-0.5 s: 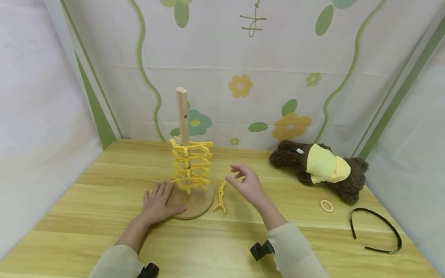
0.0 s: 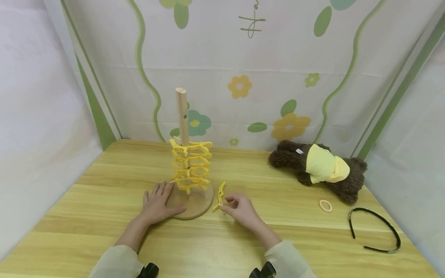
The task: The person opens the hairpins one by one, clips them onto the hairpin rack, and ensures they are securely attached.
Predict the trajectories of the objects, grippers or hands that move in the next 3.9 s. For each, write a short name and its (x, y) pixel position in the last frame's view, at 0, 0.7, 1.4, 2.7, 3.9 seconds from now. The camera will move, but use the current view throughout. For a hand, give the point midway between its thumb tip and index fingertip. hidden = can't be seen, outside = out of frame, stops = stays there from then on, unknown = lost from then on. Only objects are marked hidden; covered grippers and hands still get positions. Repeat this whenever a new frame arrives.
yellow hair clip: (220, 196) (222, 195) (227, 195) (235, 137) hidden
right hand: (222, 204) (233, 202) (234, 203) (253, 138) unknown

